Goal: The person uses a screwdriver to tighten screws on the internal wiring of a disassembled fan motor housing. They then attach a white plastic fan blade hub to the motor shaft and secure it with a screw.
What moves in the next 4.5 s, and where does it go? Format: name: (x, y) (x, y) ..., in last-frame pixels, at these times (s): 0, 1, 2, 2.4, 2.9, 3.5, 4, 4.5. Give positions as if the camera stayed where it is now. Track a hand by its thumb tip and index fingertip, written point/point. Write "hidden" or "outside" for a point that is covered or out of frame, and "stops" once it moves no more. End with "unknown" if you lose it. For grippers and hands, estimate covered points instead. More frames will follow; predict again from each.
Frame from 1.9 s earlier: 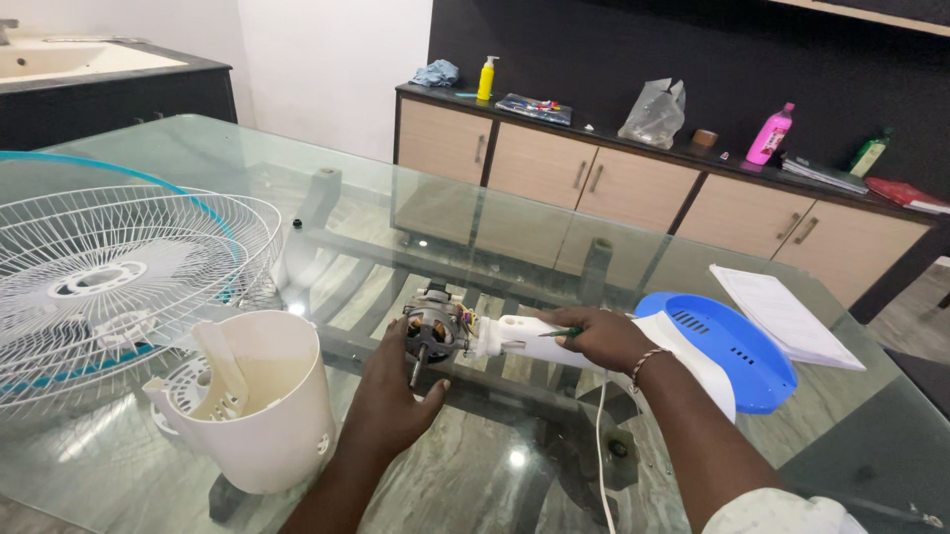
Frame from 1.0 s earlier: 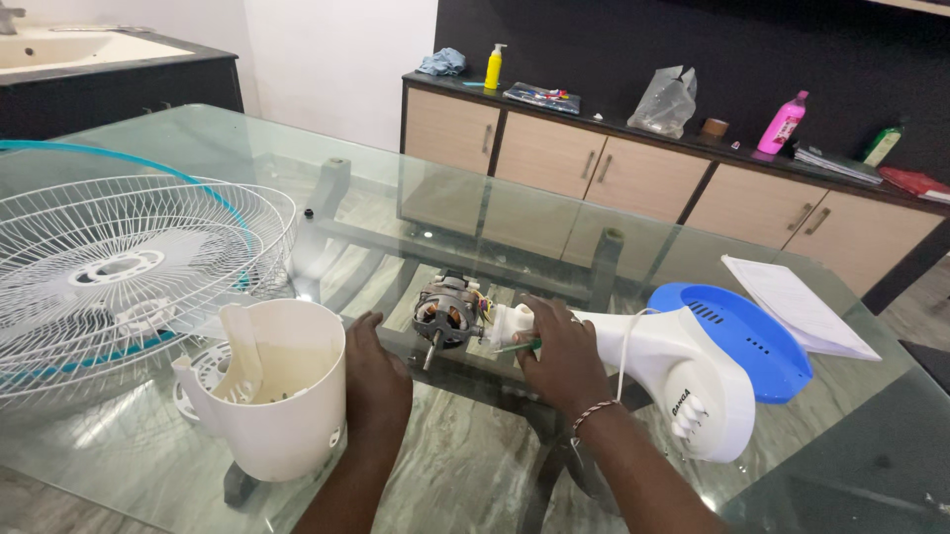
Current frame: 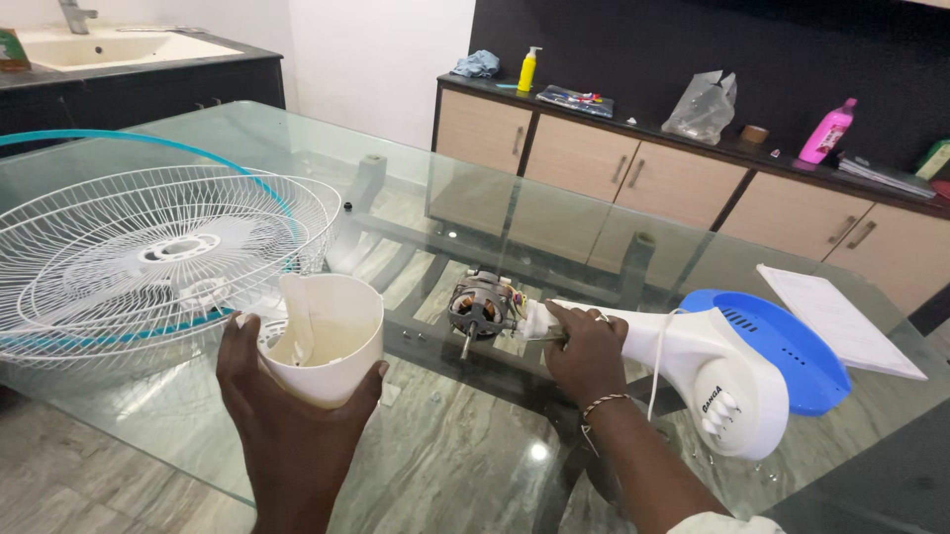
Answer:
white fan stand with motor and blue base: (650, 341) (669, 351) (652, 350) (653, 348) (657, 352) (661, 357) (654, 354) (648, 355)
cream cup-shaped motor housing: (322, 344) (430, 252) (410, 255) stops
white round perforated motor cover: (262, 359) (262, 359) (262, 359) (262, 359) (308, 355) (404, 335) (410, 341) (425, 352)
green-handled screwdriver: (549, 338) (545, 269) (533, 299) (528, 298) (522, 309) hidden hidden hidden
left hand: (380, 372)/(253, 317) (461, 278)/(370, 214) (355, 376)/(334, 340) (348, 372)/(337, 346) (358, 360)/(367, 355) (415, 341)/(412, 306) (380, 308)/(381, 297) (381, 318)/(389, 305)
right hand: (553, 336)/(550, 303) (545, 291)/(548, 292) (529, 305)/(526, 296) (523, 311)/(519, 289) (512, 327)/(512, 287) (503, 343)/(509, 290) (504, 354)/(510, 291) (501, 347)/(510, 289)

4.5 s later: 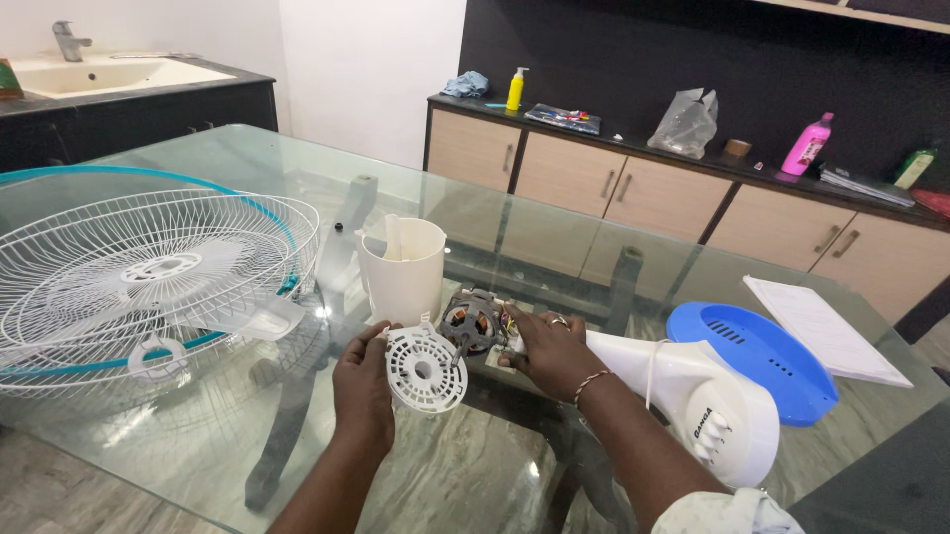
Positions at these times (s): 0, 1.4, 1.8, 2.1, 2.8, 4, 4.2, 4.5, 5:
white fan stand with motor and blue base: (644, 368) (650, 369) (650, 369) (650, 369) (653, 356) (659, 318) (665, 314) stops
white round perforated motor cover: (425, 369) (456, 377) (483, 381) (451, 369) (457, 365) (468, 286) (470, 291) (472, 292) (486, 282)
green-handled screwdriver: hidden (508, 368) (485, 336) (466, 310) (533, 343) (547, 305) (546, 303) (546, 299) (555, 295)
left hand: (380, 336)/(388, 323) (406, 384)/(420, 387) (477, 415)/(457, 400) (445, 387)/(449, 390) (448, 388)/(455, 390) (460, 306)/(476, 324) (457, 300)/(473, 317) (464, 305)/(477, 322) (473, 283)/(462, 330)
right hand: (499, 363)/(508, 305) (507, 376)/(488, 353) (478, 346)/(450, 328) (474, 320)/(447, 294) (547, 352)/(542, 320) (545, 355)/(537, 321) (546, 355)/(538, 320) (547, 351)/(552, 326) (540, 344)/(544, 308)

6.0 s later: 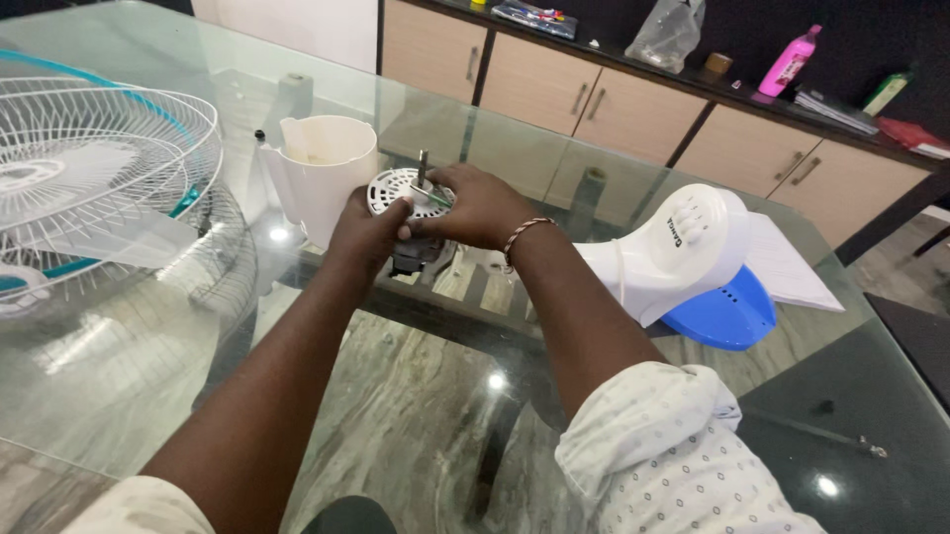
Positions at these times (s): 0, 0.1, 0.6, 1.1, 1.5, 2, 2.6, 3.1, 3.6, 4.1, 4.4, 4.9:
white fan stand with motor and blue base: (612, 271) (613, 279) (619, 269) (620, 267) (612, 258) (612, 255) (610, 249) (609, 238) (604, 231) (608, 240) (607, 241) (612, 247)
white round perforated motor cover: (410, 194) (413, 201) (420, 202) (419, 200) (422, 200) (424, 206) stops
green-handled screwdriver: (438, 197) (440, 201) (442, 183) (441, 184) (449, 185) (448, 190) (474, 187) (493, 199) (502, 200) (504, 203) (500, 201) (530, 176)
left hand: (409, 201)/(405, 192) (410, 202)/(404, 191) (414, 193)/(418, 184) (405, 196)/(408, 184) (383, 195)/(406, 187) (401, 175)/(412, 184) (411, 188)/(414, 179) stops
right hand: (411, 235)/(432, 179) (414, 225)/(433, 180) (409, 187)/(440, 173) (412, 186)/(434, 176) (418, 193)/(433, 175) (416, 203)/(429, 180) (450, 211)/(437, 182) (461, 231)/(457, 184) (467, 233)/(461, 188) (466, 228)/(462, 191) (464, 216)/(462, 183) (495, 178)/(491, 174)

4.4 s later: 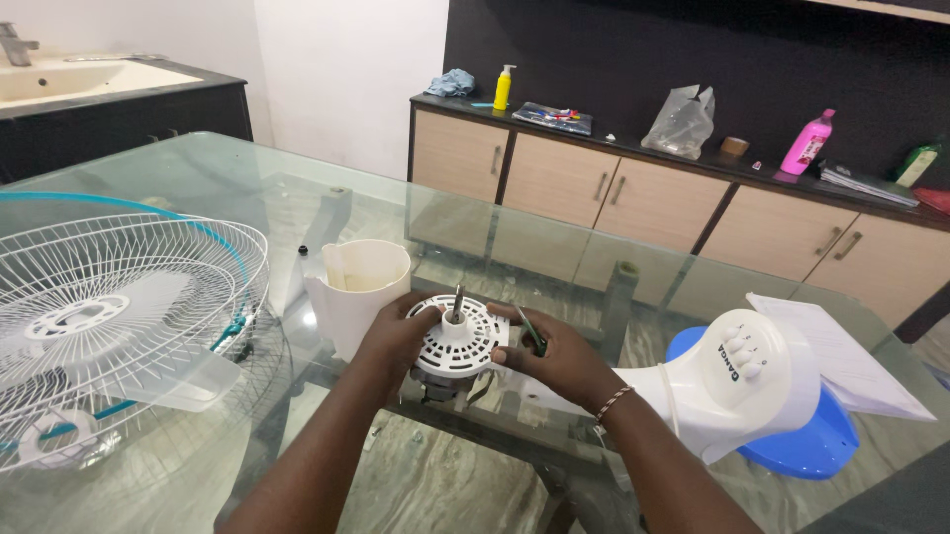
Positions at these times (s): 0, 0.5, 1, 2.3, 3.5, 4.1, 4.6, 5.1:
white fan stand with motor and blue base: (656, 396) (660, 395) (662, 407) (673, 410) (669, 410) (668, 404) (661, 404) (656, 403)
green-handled screwdriver: (531, 332) (563, 307) (464, 319) (467, 322) (468, 316) (509, 305) (515, 313) (521, 307)
small metal screw: hidden hidden hidden hidden (390, 359) (429, 334) (464, 312) (470, 303)
left hand: (440, 308)/(447, 301) (441, 307)/(448, 302) (442, 309)/(452, 302) (454, 304)/(449, 297) (384, 363)/(376, 362) (470, 314)/(458, 308) (463, 315)/(449, 318) (470, 302)/(459, 304)
right hand: (495, 352)/(491, 309) (527, 310)/(521, 302) (450, 327)/(458, 297) (457, 328)/(465, 311) (457, 326)/(467, 307) (486, 316)/(479, 280) (476, 315)/(475, 309) (481, 320)/(475, 305)

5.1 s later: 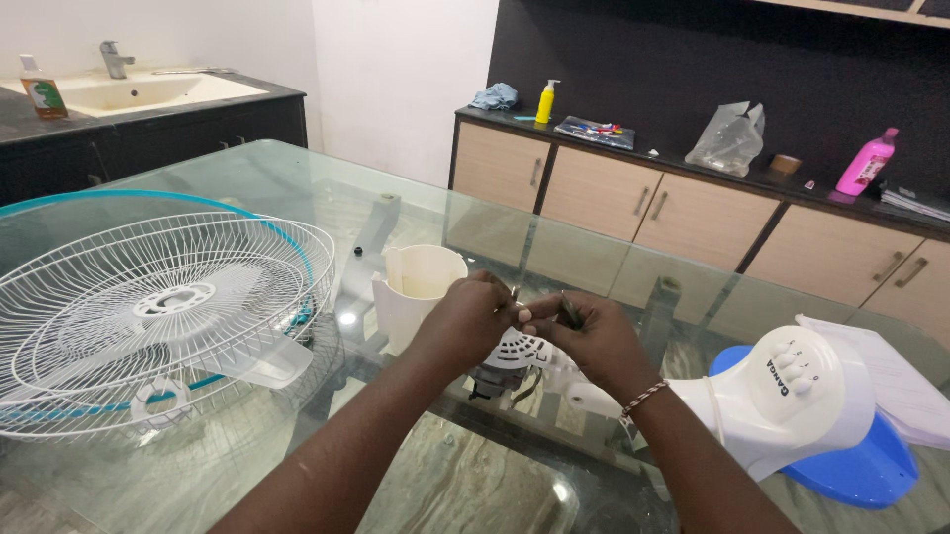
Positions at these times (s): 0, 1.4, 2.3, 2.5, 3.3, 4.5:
white fan stand with motor and blue base: (701, 411) (717, 403) (716, 399) (715, 402) (711, 407) (711, 410)
green-handled screwdriver: (570, 313) (556, 293) (547, 288) (547, 290) (550, 305) (545, 300)
left hand: (521, 307)/(509, 308) (495, 372)/(511, 345) (498, 370)/(508, 342) (498, 369)/(510, 341) (501, 370)/(512, 341) (497, 378)/(508, 348)
right hand: (532, 324)/(526, 310) (531, 320)/(532, 314) (535, 328)/(528, 320) stops

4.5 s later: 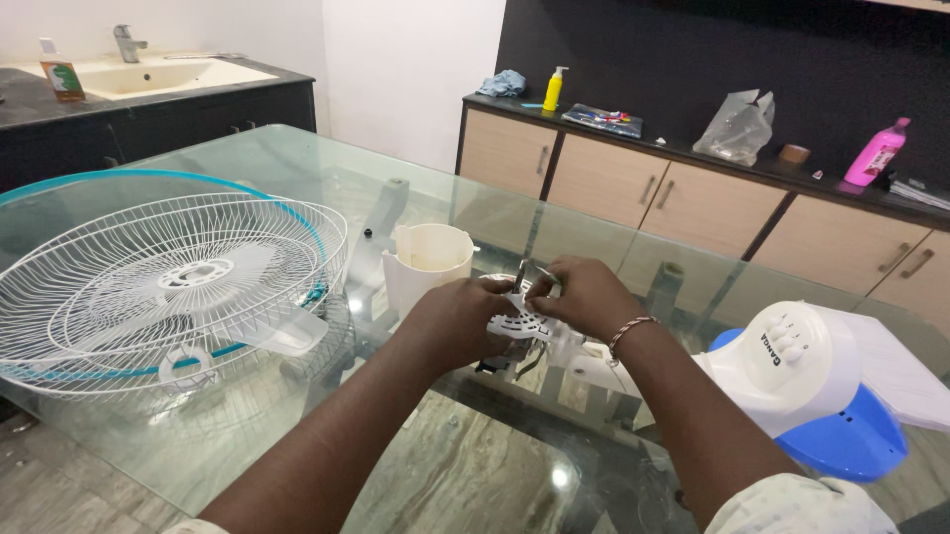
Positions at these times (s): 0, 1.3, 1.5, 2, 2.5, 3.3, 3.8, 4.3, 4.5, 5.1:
white fan stand with motor and blue base: (705, 378) (701, 374) (705, 375) (708, 376) (707, 375) (715, 374) (709, 370) (703, 364) (699, 357) (693, 356)
green-handled screwdriver: (551, 277) (537, 277) (534, 273) (548, 268) (548, 269) (560, 275) (562, 278) (588, 291) (591, 290) (579, 286)
left hand: (503, 348)/(515, 321) (492, 344)/(511, 318) (489, 345)/(510, 319) (492, 341)/(508, 321) (492, 342)/(509, 320) (484, 338)/(509, 329) (488, 345)/(507, 333) (484, 346)/(498, 331) (480, 346)/(503, 330) (499, 349)/(514, 330)
right hand: (534, 308)/(537, 299) (528, 311)/(541, 304) (527, 309)/(538, 301) (533, 305)/(546, 307) (530, 305)/(546, 307) (544, 299)/(552, 313) (537, 295)/(542, 303) (555, 279)/(554, 284) (561, 275)/(559, 279) (547, 278)/(544, 287)

